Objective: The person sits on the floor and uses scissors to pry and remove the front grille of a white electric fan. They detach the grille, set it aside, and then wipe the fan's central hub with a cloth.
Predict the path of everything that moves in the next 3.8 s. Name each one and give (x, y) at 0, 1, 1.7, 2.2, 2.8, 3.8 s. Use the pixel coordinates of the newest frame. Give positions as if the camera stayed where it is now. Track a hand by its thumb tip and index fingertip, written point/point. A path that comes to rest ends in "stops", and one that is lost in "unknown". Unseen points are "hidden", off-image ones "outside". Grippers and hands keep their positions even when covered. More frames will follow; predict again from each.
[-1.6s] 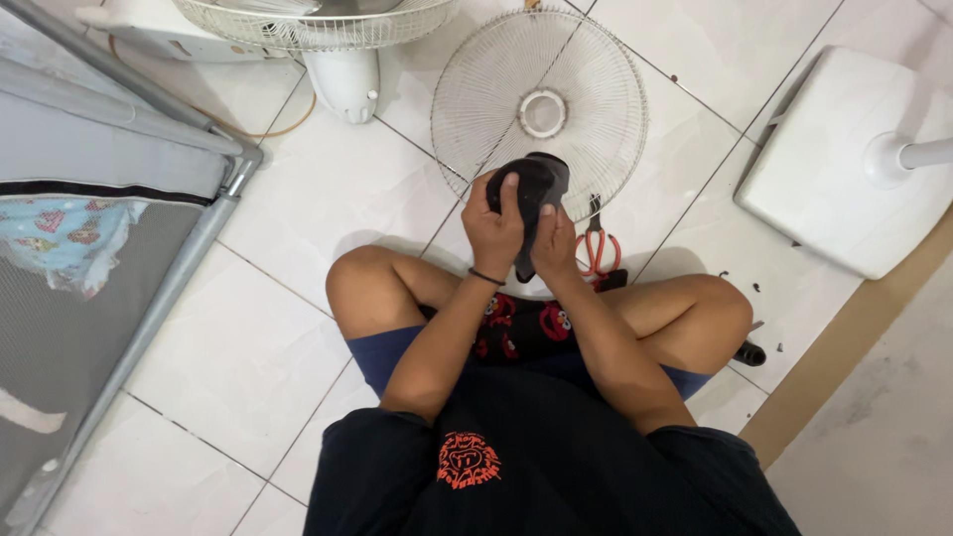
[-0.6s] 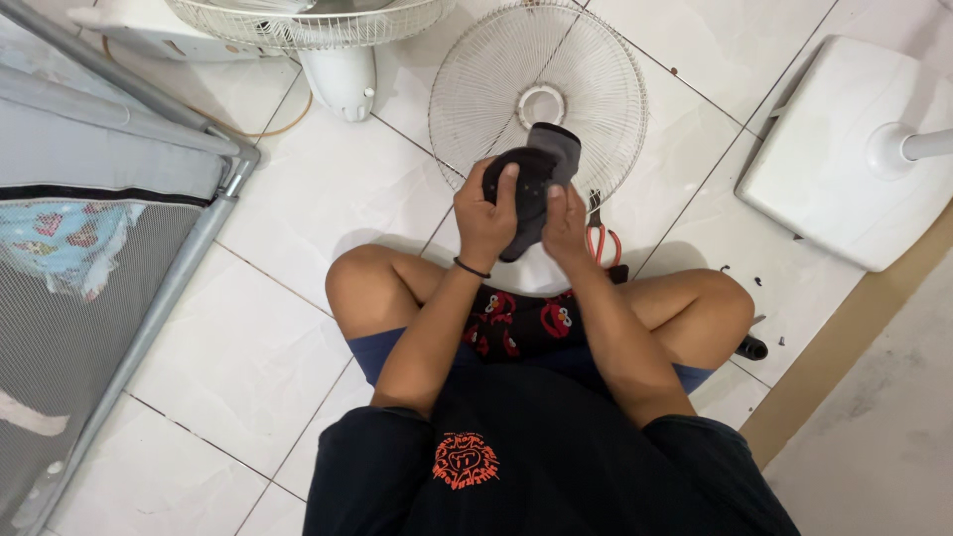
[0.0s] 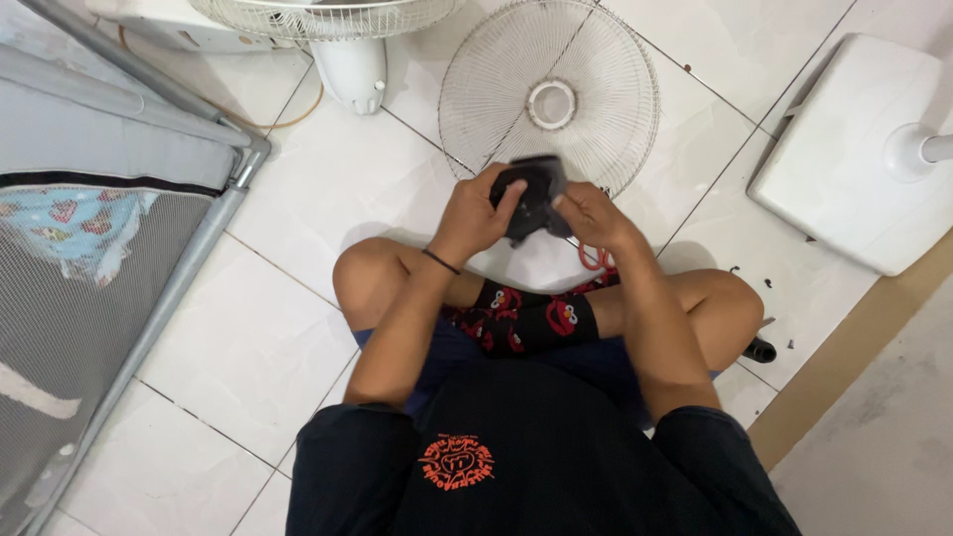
round black fan hub cap: (520, 197) (494, 147) (499, 164) (488, 173) (482, 181) (544, 242)
yellow and grey cloth: (548, 194) (514, 237) (511, 176) (523, 199) (567, 194) (607, 208)
left hand: (523, 184)/(518, 177) (480, 129)/(480, 125) (481, 164)/(489, 138) (463, 166)/(494, 135) (446, 162)/(484, 132) (544, 223)/(553, 208)
right hand: (553, 198)/(550, 212) (530, 220)/(525, 238) (512, 205)/(509, 194) (503, 229)/(498, 218) (606, 189)/(592, 164) (634, 207)/(627, 184)

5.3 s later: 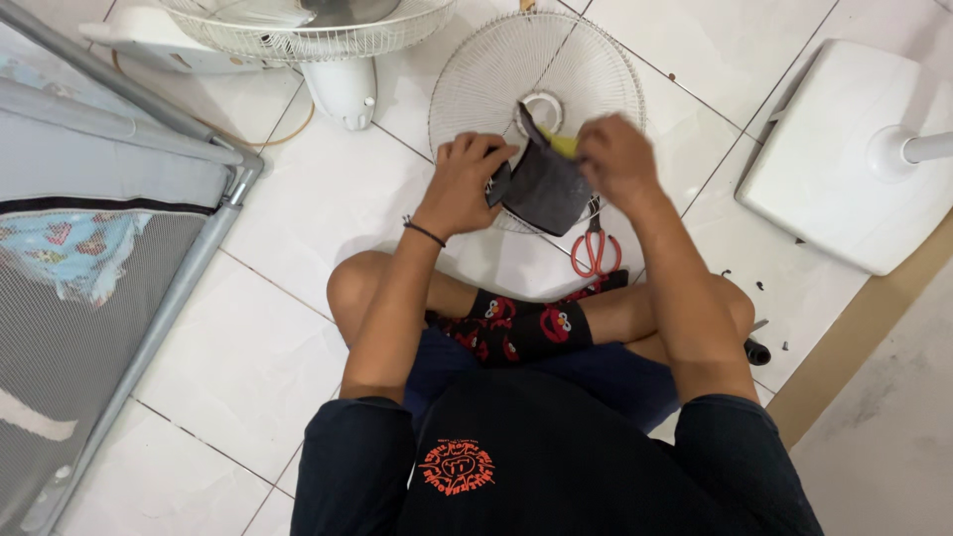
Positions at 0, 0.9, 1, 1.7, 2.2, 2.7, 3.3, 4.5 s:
round black fan hub cap: (497, 185) (481, 207) (489, 204) (490, 173) (481, 179) (478, 178) (479, 187) (494, 195)
yellow and grey cloth: (545, 176) (571, 193) (569, 223) (505, 217) (501, 203) (498, 208) (549, 220) (506, 221)
left hand: (497, 200)/(515, 150) (437, 178)/(486, 157) (446, 179)/(490, 155) (474, 170)/(500, 142) (457, 168)/(487, 142) (452, 168)/(485, 139) (441, 164)/(484, 132) (472, 178)/(514, 147)
right hand: (585, 164)/(586, 154) (582, 201)/(588, 196) (575, 215)/(585, 208) (517, 232)/(503, 215) (511, 228)/(494, 206) (509, 232)/(490, 208) (576, 223)/(570, 187) (507, 201)/(502, 184)

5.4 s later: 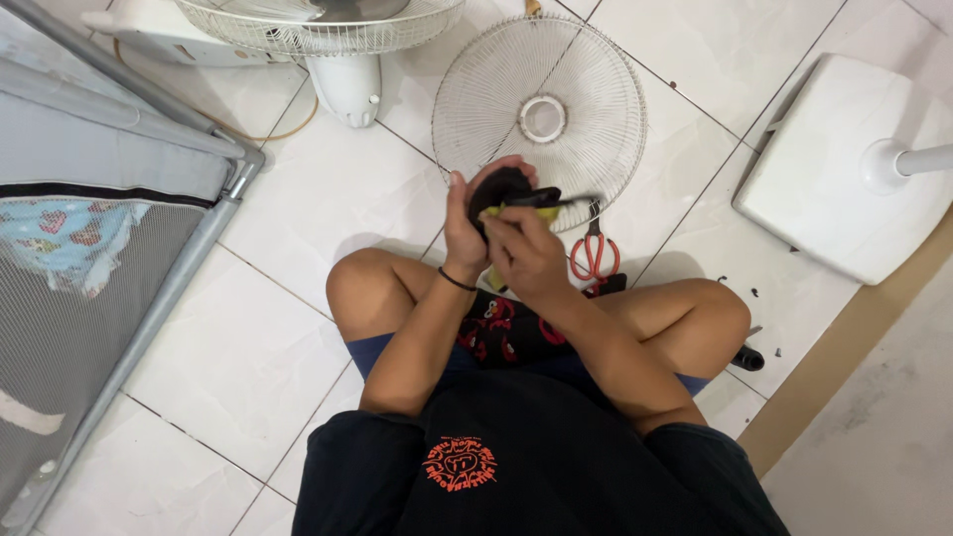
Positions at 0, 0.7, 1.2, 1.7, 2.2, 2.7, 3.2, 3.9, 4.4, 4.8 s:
round black fan hub cap: (497, 199) (480, 209) (487, 225) (505, 233) (521, 235) (530, 241) (512, 246) (491, 206) (506, 213) (499, 203)
yellow and grey cloth: (529, 216) (531, 239) (505, 265) (534, 238) (536, 243) (564, 205) (544, 230) (514, 241) (538, 209) (526, 212)
left hand: (449, 174)/(519, 161) (452, 166)/(500, 167) (486, 205)/(508, 191) (482, 230)/(506, 214) (538, 275)/(517, 221) (535, 237)/(529, 240) (513, 243)/(515, 245) (449, 188)/(500, 159) (479, 194)/(524, 173) (473, 183)/(515, 160)
right hand: (493, 235)/(486, 218) (552, 214)/(559, 197) (523, 228)/(517, 213) (538, 211)/(540, 199) (539, 215)/(537, 212) (546, 217)/(539, 203) (550, 270)/(530, 262) (501, 256)/(494, 242) (529, 218)/(529, 206) (523, 219)/(516, 207)

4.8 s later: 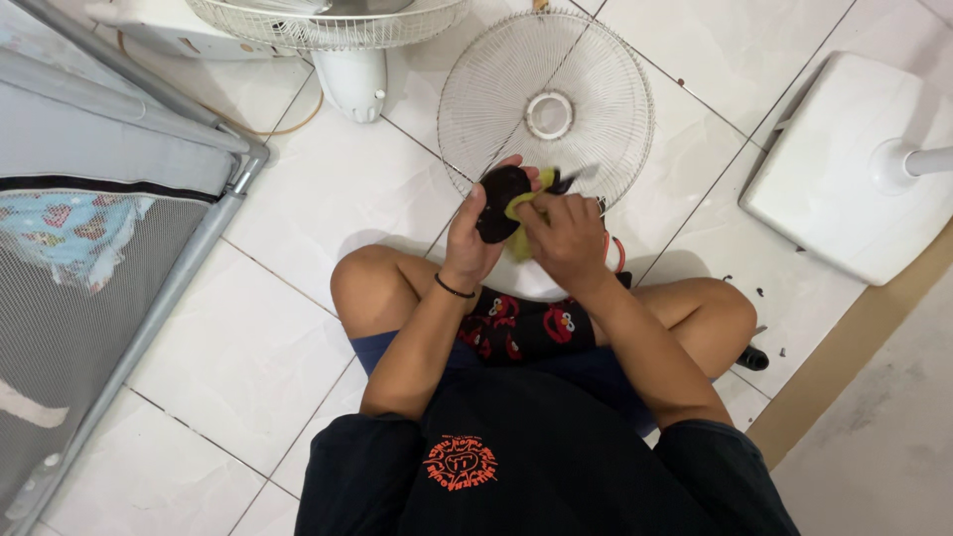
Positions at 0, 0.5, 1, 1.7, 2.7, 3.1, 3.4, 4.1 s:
round black fan hub cap: (502, 203) (492, 202) (480, 204) (502, 212) (515, 199) (524, 205) (498, 195) (490, 200)
yellow and grey cloth: (529, 211) (537, 193) (518, 200) (527, 223) (536, 209) (559, 193) (537, 192) (524, 198)
left hand: (476, 182)/(518, 159) (470, 180)/(506, 160) (455, 182)/(491, 160) (480, 187)/(514, 168) (486, 170)/(529, 156) (495, 181)/(545, 157) (462, 181)/(518, 150) (454, 186)/(504, 153)
right hand: (526, 219)/(519, 207) (526, 227)/(513, 212) (512, 223)/(501, 207) (518, 201)/(526, 191) (536, 201)/(545, 191) (549, 195)/(556, 186) (501, 235)/(489, 224) (505, 234)/(494, 225)

